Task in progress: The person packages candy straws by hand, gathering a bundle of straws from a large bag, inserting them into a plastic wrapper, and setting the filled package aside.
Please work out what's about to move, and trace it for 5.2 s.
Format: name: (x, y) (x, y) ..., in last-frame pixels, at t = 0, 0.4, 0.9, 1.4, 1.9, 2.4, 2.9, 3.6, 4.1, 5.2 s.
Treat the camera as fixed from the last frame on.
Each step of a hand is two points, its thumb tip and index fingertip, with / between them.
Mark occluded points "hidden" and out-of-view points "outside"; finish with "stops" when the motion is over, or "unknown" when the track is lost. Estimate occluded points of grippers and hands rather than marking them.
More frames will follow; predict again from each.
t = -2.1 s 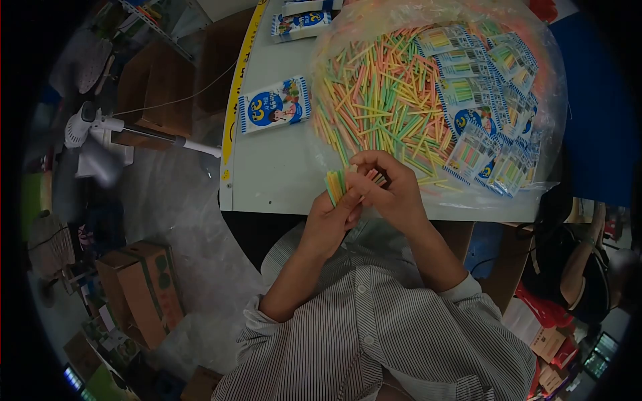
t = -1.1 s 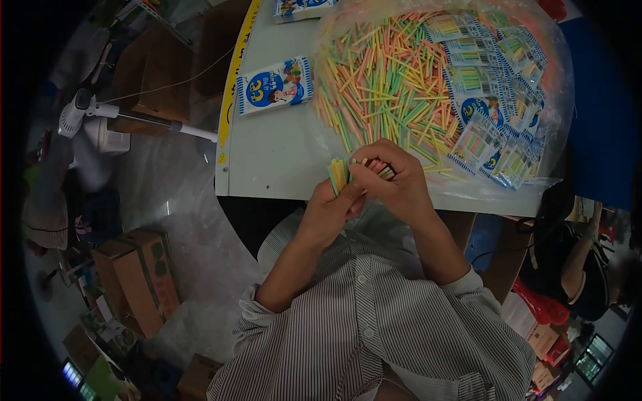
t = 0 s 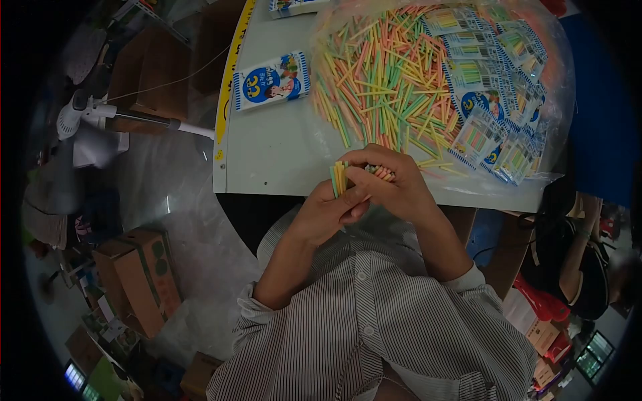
bundle of colorful candy straws: (355, 175) (354, 176) (358, 174) (356, 175) (366, 165) (346, 119) (294, 110) (394, 96) (389, 156) (420, 151)
blue and white plastic wrapper: (272, 81) (272, 81) (272, 81) (272, 81) (272, 81) (272, 81) (271, 75) (319, 129) (349, 121) (353, 127)
left hand: (359, 184)/(372, 192) (358, 183)/(371, 191) (358, 183)/(367, 191) (361, 182)/(372, 195) (365, 172)/(373, 179) (335, 140)/(340, 134) (273, 105)/(278, 87) (301, 111)/(295, 106) (363, 150)/(343, 140) (344, 133)/(337, 125)
right hand: (355, 175)/(347, 161) (352, 175)/(347, 168) (352, 173)/(347, 159) (359, 173)/(355, 151) (412, 74)/(416, 38) (348, 87)/(328, 93) (298, 102)/(289, 91) (364, 104)/(365, 100) (374, 160)/(389, 147) (400, 156)/(409, 139)

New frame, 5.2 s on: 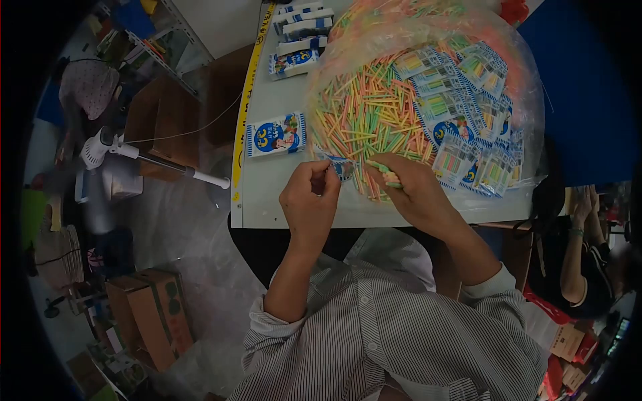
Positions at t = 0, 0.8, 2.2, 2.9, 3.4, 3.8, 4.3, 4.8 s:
bundle of colorful candy straws: (386, 175) (377, 162) (387, 194) hidden hidden hidden hidden hidden
blue and white plastic wrapper: (339, 166) (347, 172) (361, 189) (435, 185) (456, 152) (453, 161) stops
left hand: (332, 171)/(326, 165) (341, 177)/(338, 173) (350, 184)/(342, 185) (385, 201)/(380, 184) (355, 185)/(356, 179) (356, 137)/(353, 129) (350, 153)/(346, 154) (358, 142)/(357, 141)
right hand: (370, 181)/(377, 168) (364, 176)/(374, 154) (372, 196)/(372, 179) (453, 193)/(452, 186) (444, 166)/(446, 154) (382, 169)/(386, 154) (377, 160)/(380, 148) (373, 150)/(376, 138)

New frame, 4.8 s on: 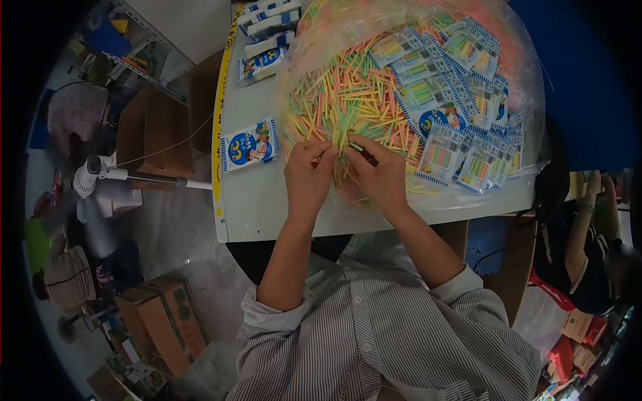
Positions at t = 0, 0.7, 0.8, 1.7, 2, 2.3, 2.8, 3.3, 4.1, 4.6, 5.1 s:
bundle of colorful candy straws: (341, 146) (336, 139) (332, 140) (311, 129) (307, 143) (322, 189) (303, 181) (308, 171) (336, 216) (328, 213) (324, 215)
left hand: (330, 146)/(330, 145) (330, 136)/(346, 134) (322, 135)/(338, 133) (304, 117)/(315, 105) (317, 141)/(327, 133) (331, 186)/(342, 180) (303, 168)/(315, 161) (308, 157)/(322, 145) (346, 216)/(357, 212) (339, 213)/(350, 212) (334, 214)/(346, 218)
right hand: (348, 153)/(351, 139) (345, 165)/(342, 144) (342, 168)/(339, 147) (362, 118)/(340, 114) (353, 130)/(337, 120) (342, 155)/(332, 146) (333, 127)/(333, 122) (330, 163)/(327, 155) (352, 193)/(324, 200) (340, 202)/(340, 200) (334, 207)/(330, 195)

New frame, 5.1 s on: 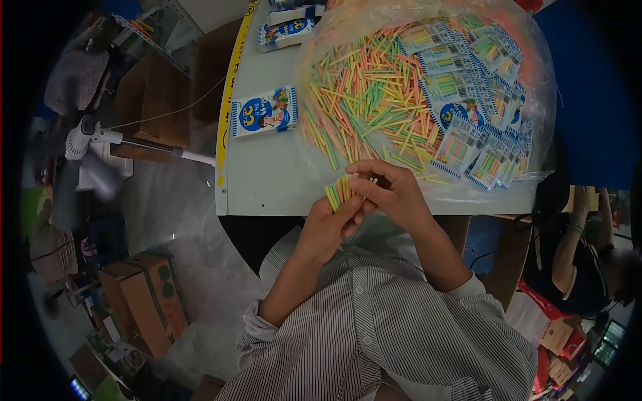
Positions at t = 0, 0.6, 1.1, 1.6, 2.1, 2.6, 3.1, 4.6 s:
bundle of colorful candy straws: (343, 191) (339, 194) (338, 194) (341, 195) (343, 194) (345, 200) (347, 204) (311, 132)
left hand: (354, 192)/(366, 197) (351, 195)/(361, 199) (347, 196)/(358, 190) (349, 198)/(358, 203) (347, 197)/(357, 205) (349, 204)/(357, 211) (348, 208)/(359, 215) (273, 126)/(272, 114)
right hand: (357, 184)/(352, 171) (356, 182)/(350, 173) (357, 182)/(355, 177) (350, 187)/(346, 179) (343, 194)/(341, 185) (343, 198)/(338, 187) (344, 198)/(336, 184) (305, 133)/(301, 116)

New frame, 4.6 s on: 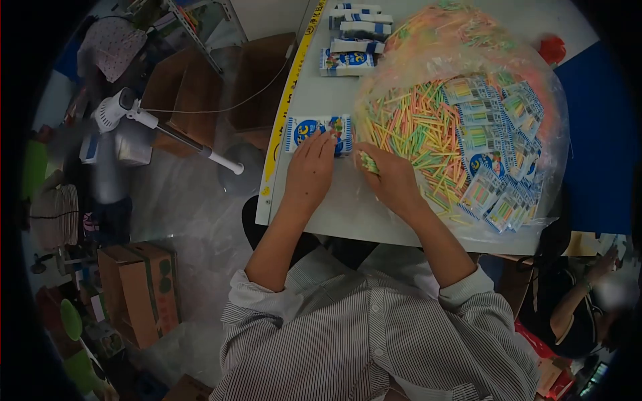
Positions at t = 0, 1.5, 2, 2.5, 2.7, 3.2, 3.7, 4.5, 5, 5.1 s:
bundle of colorful candy straws: (368, 163) (415, 154) (447, 168) (472, 180) (448, 194) (413, 220) (428, 206) (449, 188) (429, 188) (427, 190)
blue and white plastic wrapper: (318, 132) (361, 161) (395, 171) (415, 179) (407, 194) (390, 194) (396, 169) (382, 173) (402, 174) (414, 182)
blue and white plastic wrapper: hidden (345, 163) (352, 183) (355, 179) (326, 179) stops
left hand: (331, 150)/(333, 139) (346, 157)/(341, 151) (340, 172)/(336, 170) (369, 173)/(363, 154) (416, 200)/(401, 180) (394, 200)/(383, 185) (393, 192)/(388, 178) (389, 183)/(384, 181) (419, 190)/(413, 187) (426, 193)/(420, 192)
right hand: (362, 163)/(362, 147) (387, 163)/(389, 158) (429, 169)/(428, 170) (447, 178)/(446, 178) (424, 196)/(430, 193) (399, 216)/(411, 211) (406, 204)/(409, 197) (429, 192)/(428, 194) (436, 200)/(442, 184) (444, 199)/(449, 184)

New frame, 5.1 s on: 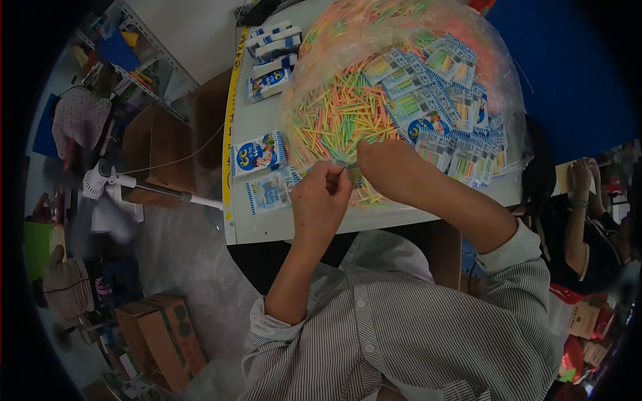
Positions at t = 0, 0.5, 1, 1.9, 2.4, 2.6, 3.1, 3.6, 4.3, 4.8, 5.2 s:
blue and white plastic wrapper: (339, 168) (343, 179) (356, 199) (469, 112) (471, 119) stops
blue and white plastic wrapper: (272, 190) (272, 190) (272, 190) (272, 190) (271, 195) (285, 190) (263, 151) stops
left hand: (344, 174)/(338, 175) (328, 166)/(324, 170) (361, 199)/(351, 172) (317, 209)/(318, 203) (267, 200)/(250, 184) (267, 200)/(254, 178) (255, 143)/(247, 127) (329, 116)/(324, 122) (316, 113)/(315, 111) (325, 115)/(331, 121) (362, 134)/(366, 134)
right hand: (375, 175)/(374, 159) (365, 192)/(356, 145) (382, 200)/(374, 185) (439, 130)/(445, 117) (285, 187)/(289, 181) (295, 183)/(296, 179) (346, 111)/(343, 102) (356, 119)/(362, 120) (347, 118)/(356, 129) (343, 126)/(354, 134) (341, 118)/(337, 114)

